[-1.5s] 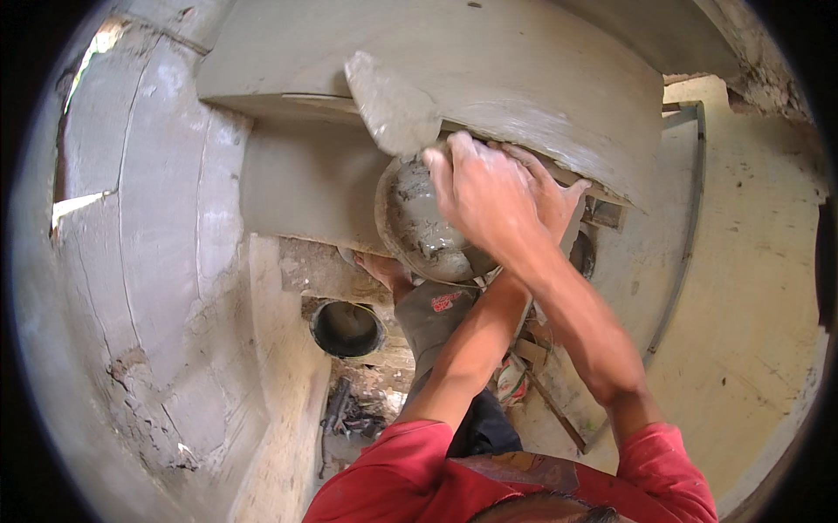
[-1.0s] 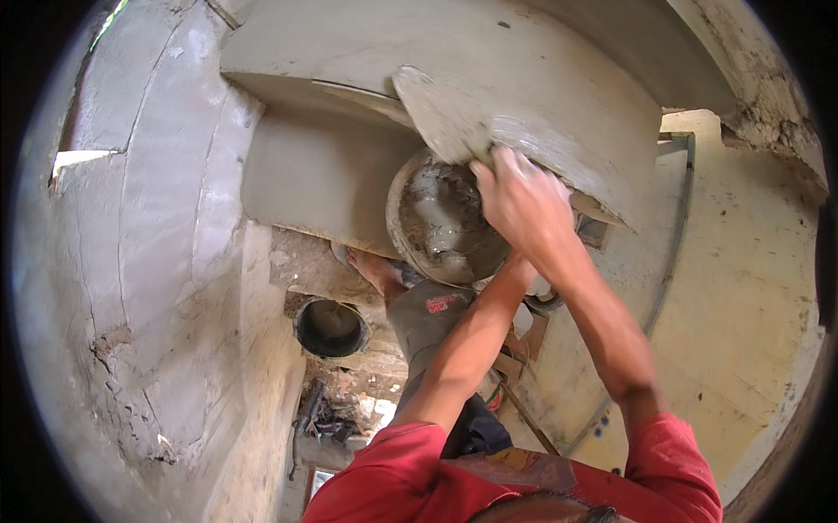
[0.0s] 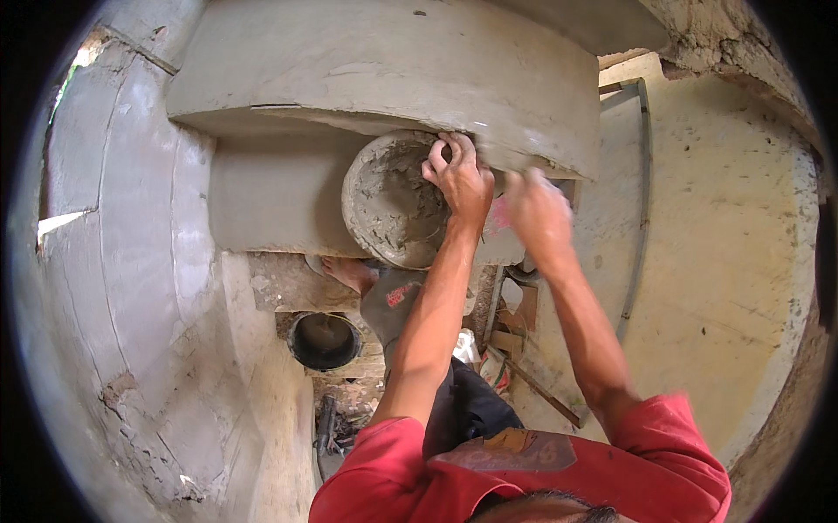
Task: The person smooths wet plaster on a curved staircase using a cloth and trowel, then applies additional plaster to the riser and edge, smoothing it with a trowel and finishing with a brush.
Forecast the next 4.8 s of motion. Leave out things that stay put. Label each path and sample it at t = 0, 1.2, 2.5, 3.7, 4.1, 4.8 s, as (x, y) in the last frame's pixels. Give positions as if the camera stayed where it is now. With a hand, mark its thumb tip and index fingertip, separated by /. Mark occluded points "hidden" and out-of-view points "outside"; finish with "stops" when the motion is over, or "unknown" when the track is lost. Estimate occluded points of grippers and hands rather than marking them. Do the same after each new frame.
pointed steel trowel with wooden handle: (504, 157) (479, 171) (537, 220) (446, 193) (423, 218) (461, 212)
left hand: (480, 154)/(460, 135) (392, 143)/(366, 129) (362, 120)/(305, 119) (369, 121)/(292, 119) (368, 119)/(295, 116) (336, 118)/(299, 112)
right hand: (509, 180)/(523, 189) (496, 216)/(491, 222) (514, 259)/(513, 264) (481, 225)/(483, 211) (449, 243)/(450, 227) (493, 252)/(499, 233)

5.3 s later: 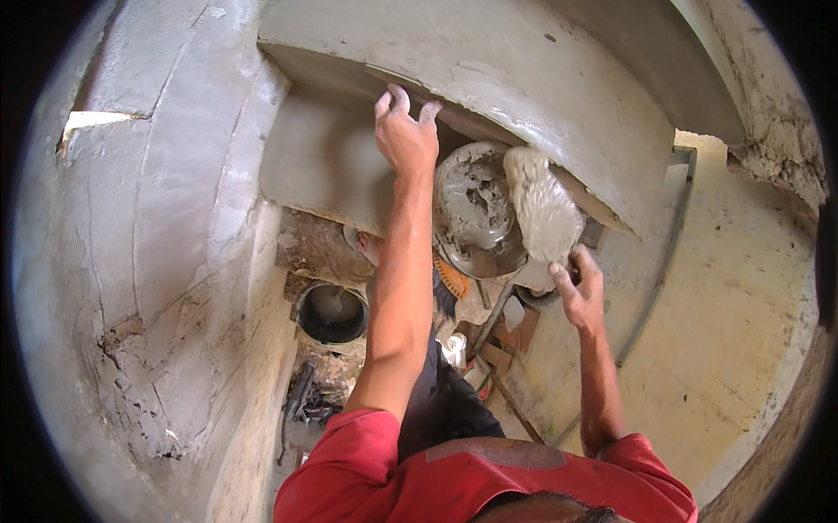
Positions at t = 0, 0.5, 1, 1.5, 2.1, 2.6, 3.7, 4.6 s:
pointed steel trowel with wooden handle: (550, 216) (472, 92) (493, 96) (578, 160) (416, 89) (536, 140) (392, 82) (422, 88)
left hand: (436, 105)/(394, 87) (431, 106)/(389, 78) (433, 105)/(393, 79) (439, 105)/(397, 80) (424, 98)/(398, 81) (432, 106)/(398, 83) (411, 97)/(384, 85) (385, 90)/(365, 85)
right hand: (549, 263)/(561, 255) (516, 129)/(534, 123) (526, 140)/(548, 136) (571, 185)/(577, 203) (438, 133)/(464, 139) (535, 174)/(541, 193) (412, 128)/(426, 137) (437, 151)/(441, 155)

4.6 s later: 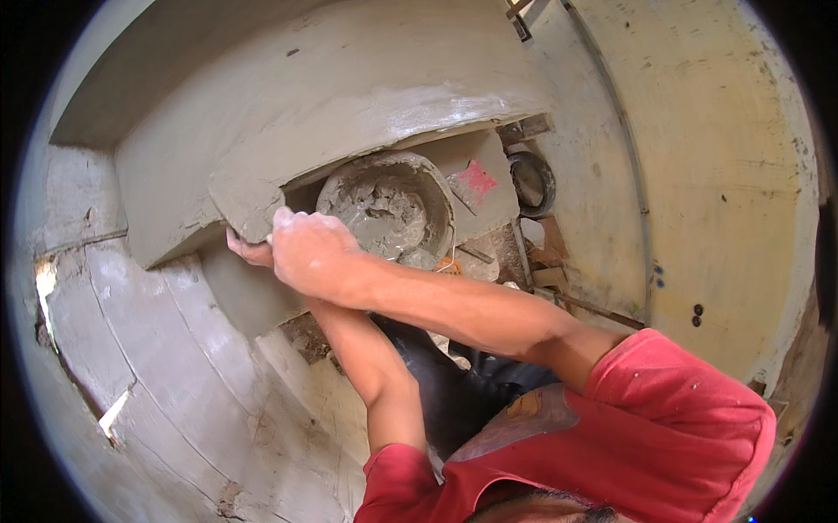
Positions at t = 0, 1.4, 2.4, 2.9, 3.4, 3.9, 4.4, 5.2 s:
pointed steel trowel with wooden handle: (249, 199) (526, 165) (428, 245) stops
flat red plastic scraper: (473, 183) (473, 183) (513, 165) (264, 143) (203, 205) (331, 130) (449, 103) (605, 133)
left hand: (242, 210)/(231, 216) (262, 199)/(249, 215) (274, 195)/(250, 205) (278, 193)/(249, 199) (277, 192)/(253, 200) (270, 194)/(252, 206) (257, 204)/(239, 215) (243, 212)/(230, 225)
right hand: (292, 236)/(302, 230) (515, 206)/(536, 213) (507, 170)/(502, 156) (262, 146)/(249, 140) (216, 187)/(208, 197) (368, 112)/(336, 133) (480, 107)/(456, 109) (630, 129)/(613, 124)

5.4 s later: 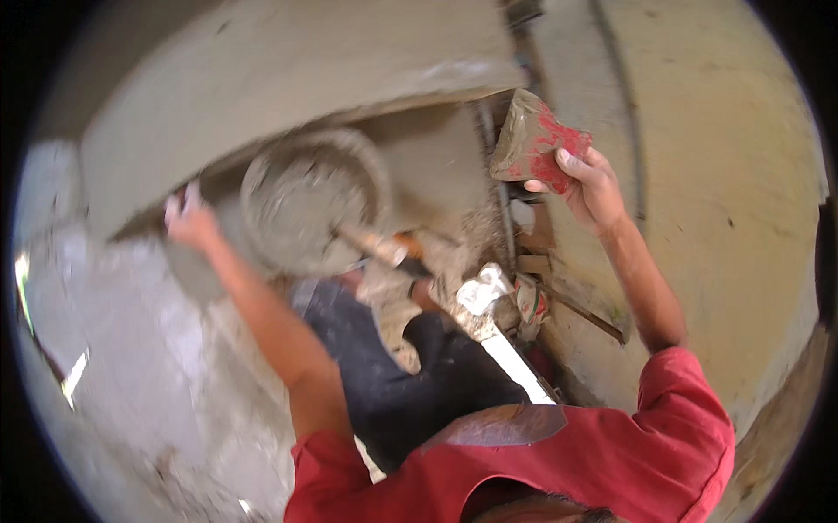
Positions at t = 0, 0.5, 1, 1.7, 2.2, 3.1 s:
flat red plastic scraper: (534, 144) (374, 173) (428, 182) (166, 155) (461, 54) (154, 219)
left hand: (190, 182)/(182, 194) (195, 172)/(183, 187) (202, 173)/(190, 185) (210, 169)/(191, 178) (190, 177)/(177, 188) (193, 201)/(191, 185)
right hand: (562, 155)/(541, 137) (410, 198)/(384, 186) (465, 190)/(439, 171) (184, 130)/(180, 143) (497, 61)/(474, 60) (191, 221)/(169, 201)

